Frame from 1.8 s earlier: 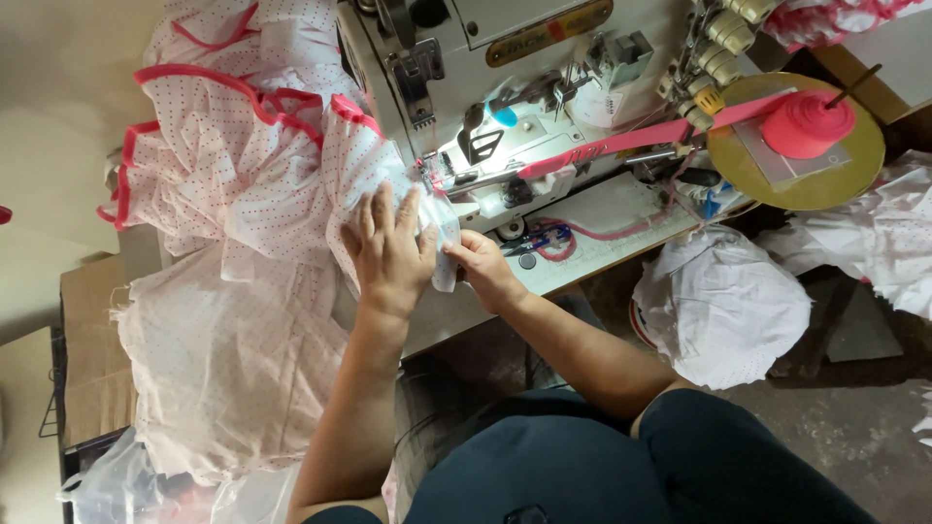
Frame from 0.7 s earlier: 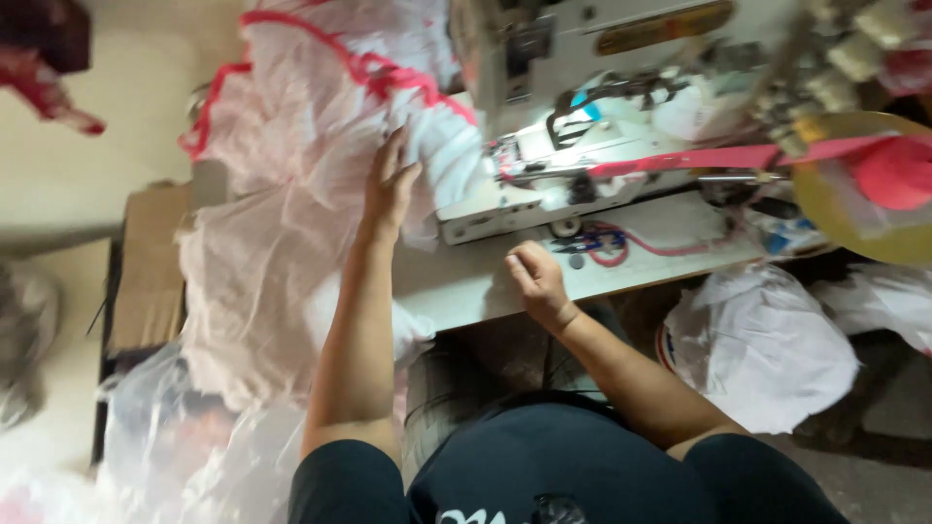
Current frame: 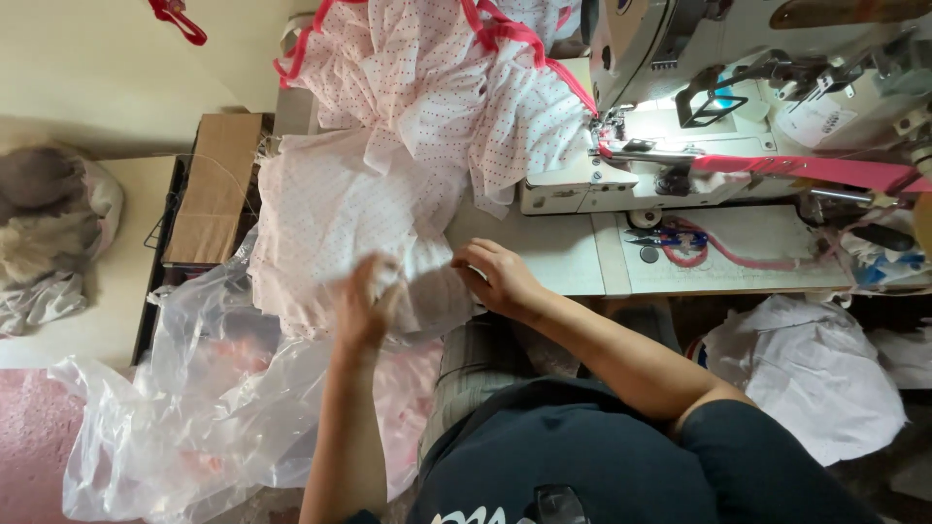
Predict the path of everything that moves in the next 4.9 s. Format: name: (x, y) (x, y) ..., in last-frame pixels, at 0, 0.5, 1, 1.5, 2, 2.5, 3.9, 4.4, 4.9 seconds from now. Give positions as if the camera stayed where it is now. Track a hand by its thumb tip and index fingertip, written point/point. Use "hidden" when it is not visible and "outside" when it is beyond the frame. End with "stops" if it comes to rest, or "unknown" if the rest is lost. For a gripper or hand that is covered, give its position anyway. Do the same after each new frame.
white polka-dot fabric piece: (364, 233) (371, 237) (374, 250) (372, 245) (423, 253) (506, 264) (542, 239) (558, 213) (560, 218)
left hand: (395, 287)/(393, 283) (384, 287)/(388, 278) (305, 259)/(309, 245) (368, 303)/(369, 303) (391, 307)/(388, 291) (479, 174)/(496, 150) (590, 192)/(606, 172) (530, 269)/(544, 254) (515, 194)/(532, 200)
right hand: (458, 265)/(454, 264) (461, 258)/(454, 255) (443, 305)/(423, 287) (447, 281)/(432, 244) (509, 278)/(504, 281) (591, 183)/(587, 172) (558, 248)/(548, 244) (588, 222)/(584, 232) (606, 207)/(602, 210)

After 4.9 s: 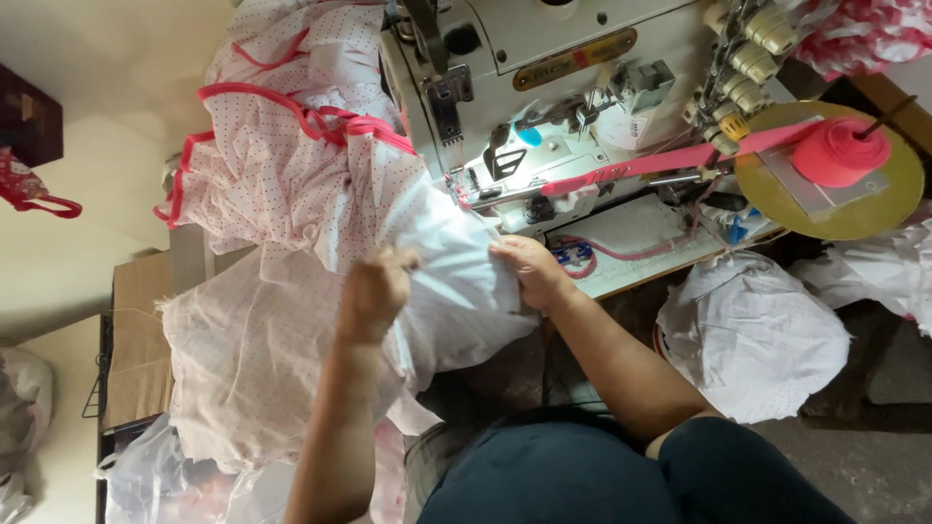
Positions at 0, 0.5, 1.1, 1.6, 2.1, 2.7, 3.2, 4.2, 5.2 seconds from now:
white polka-dot fabric piece: (444, 277) (432, 265) (431, 271) (427, 260) (419, 257) (414, 253) (422, 253) (428, 253) (399, 236)
left hand: (398, 267)/(416, 267) (470, 238)/(471, 221) (444, 232)/(449, 215) (424, 202)/(428, 177) (436, 233)/(449, 219) (467, 255)/(463, 225) (468, 251)/(461, 213) (450, 273)/(467, 255) (460, 253)/(461, 233)
right hand: (490, 248)/(489, 251) (461, 258)/(460, 253) (472, 257)/(469, 243) (476, 239)/(462, 257) (455, 271)/(450, 264) (460, 285)/(463, 292) (469, 281)/(463, 283) (477, 278)/(484, 289) (463, 264)/(463, 268)

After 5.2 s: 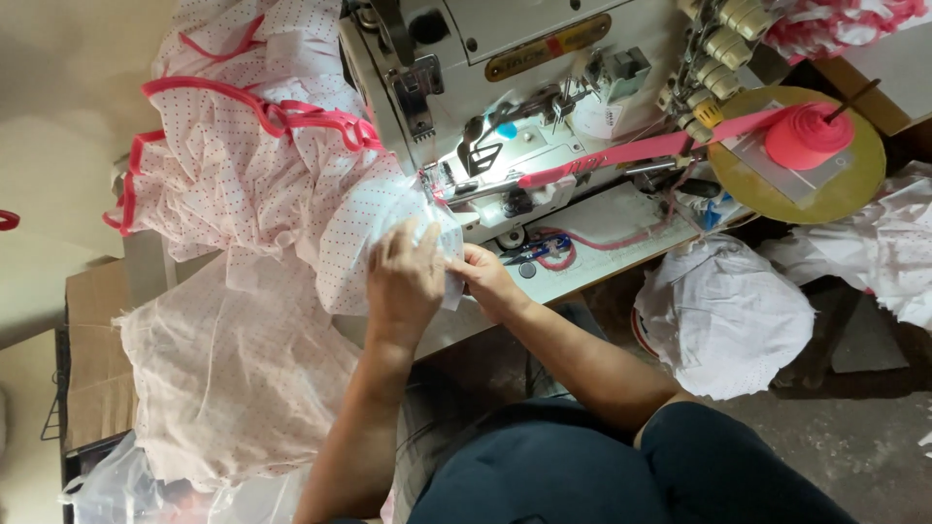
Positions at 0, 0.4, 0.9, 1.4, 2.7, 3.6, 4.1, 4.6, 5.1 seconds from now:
white polka-dot fabric piece: (371, 233) (359, 226) (340, 208) (338, 207) (288, 210) stops
white polka-dot fabric piece: (236, 371) (236, 371) (236, 371) (236, 371) (219, 387) (372, 396) (414, 353) (420, 344) (429, 339)
left hand: (437, 248)/(437, 227) (428, 239)/(412, 205) (414, 198)/(383, 171) (323, 209)/(285, 187) (332, 412)/(330, 405) (295, 321)/(293, 297) (441, 267)/(436, 233) (445, 247)/(432, 219) (434, 251)/(445, 233)
right hand: (440, 258)/(441, 262) (446, 248)/(448, 259) (449, 287)/(452, 293) (447, 304)/(460, 313) (389, 332)/(379, 327) (436, 244)/(439, 254) (437, 266)/(436, 271) (450, 246)/(448, 260) (444, 240)/(437, 253)

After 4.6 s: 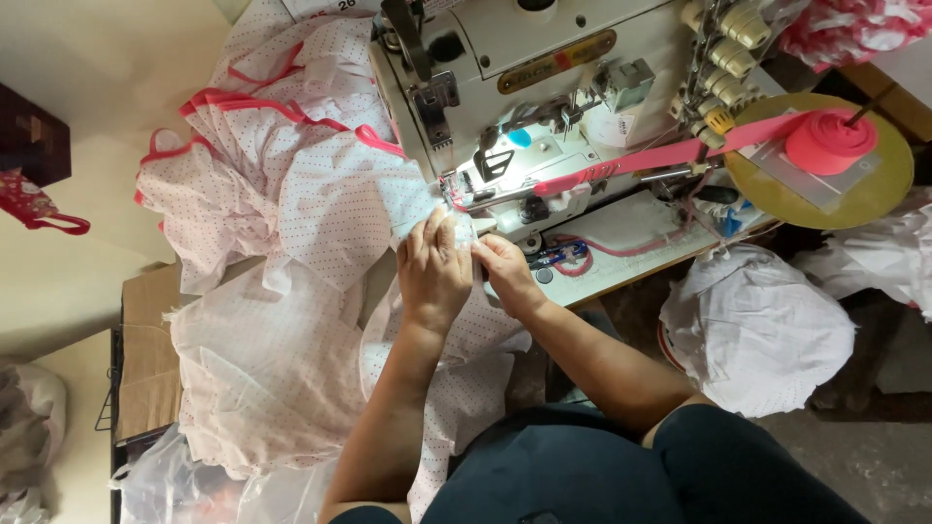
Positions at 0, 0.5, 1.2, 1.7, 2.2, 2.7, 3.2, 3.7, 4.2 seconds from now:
white polka-dot fabric piece: (437, 320) (446, 319) (458, 320) (457, 297) (429, 263) (415, 261) (420, 274) (410, 272) (411, 264)
left hand: (465, 243)/(453, 217) (455, 248)/(466, 231) (463, 285)/(476, 268) (406, 309)/(426, 295) (455, 249)/(454, 225) (448, 221)/(426, 192) (433, 197)/(407, 174) (462, 250)/(458, 221) (458, 244)/(451, 216)
right hand: (470, 244)/(468, 257) (466, 239)/(459, 252) (473, 274)/(475, 279) (489, 248)/(490, 255) (463, 254)/(465, 257) (468, 263)/(473, 274) (457, 273)/(456, 269) (461, 274)/(459, 278) (459, 300)/(453, 304)

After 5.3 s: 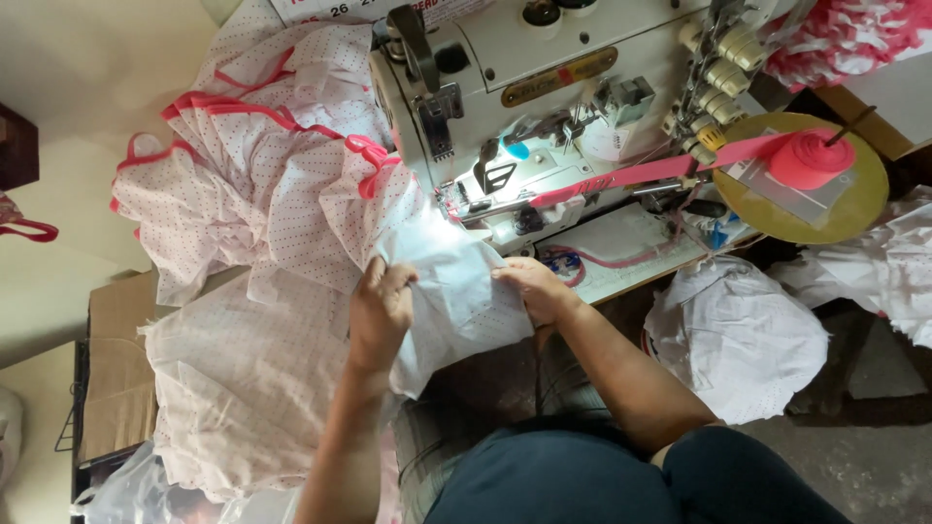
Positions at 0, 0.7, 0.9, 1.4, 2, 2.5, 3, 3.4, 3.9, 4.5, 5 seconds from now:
white polka-dot fabric piece: (437, 284) (381, 235) (375, 223) (368, 217) (346, 217) (247, 131) (258, 161) stops
white polka-dot fabric piece: (248, 386) (248, 386) (248, 386) (248, 386) (248, 386) (248, 386) (209, 404) (194, 454) outside (400, 400) (416, 360)
left hand: (399, 282)/(412, 282) (446, 251)/(435, 219) (447, 247)/(424, 212) (432, 211)/(398, 187) (329, 228)/(305, 218) (213, 192)/(186, 150) (348, 414)/(346, 409) (315, 422)/(308, 414) (316, 506)/(305, 458) (311, 285)/(313, 269) (461, 276)/(454, 245)
right hand: (490, 275)/(487, 277) (455, 264)/(452, 268) (462, 262)/(460, 272) (473, 298)/(472, 299) (473, 303)/(469, 301) (470, 302)/(468, 304) (455, 307)/(453, 304) (322, 429)/(294, 401) (439, 417)/(432, 409) (455, 247)/(459, 264) (455, 276)/(452, 274)

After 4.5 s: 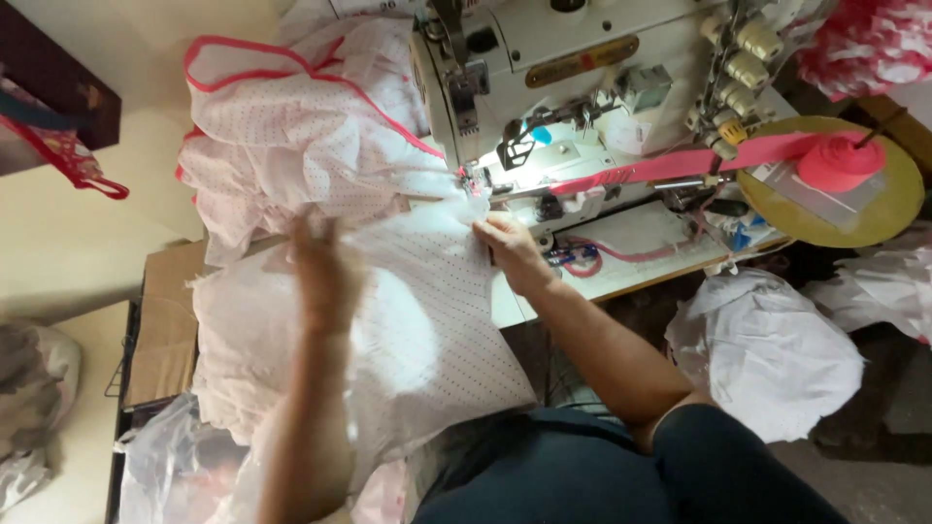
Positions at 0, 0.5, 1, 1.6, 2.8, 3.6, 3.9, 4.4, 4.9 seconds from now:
white polka-dot fabric piece: (415, 327) (432, 294) (438, 281) (439, 270) (479, 230) (472, 226) (460, 214) (458, 226) (468, 230)
left hand: (345, 244)/(348, 229) (481, 249)/(477, 221) (485, 241)/(479, 207) (475, 239)/(476, 225) (425, 292)/(439, 291) (488, 239)/(498, 217) (487, 234)/(496, 221) (477, 234)/(488, 216) (440, 283)/(442, 266)
right hand: (478, 222)/(481, 238) (477, 252)/(474, 250) (479, 250)/(474, 253) (481, 251)/(479, 257) (505, 241)/(502, 247) (478, 252)/(477, 257) (486, 239)/(485, 248) (485, 244)/(474, 254) (475, 269)/(472, 271)

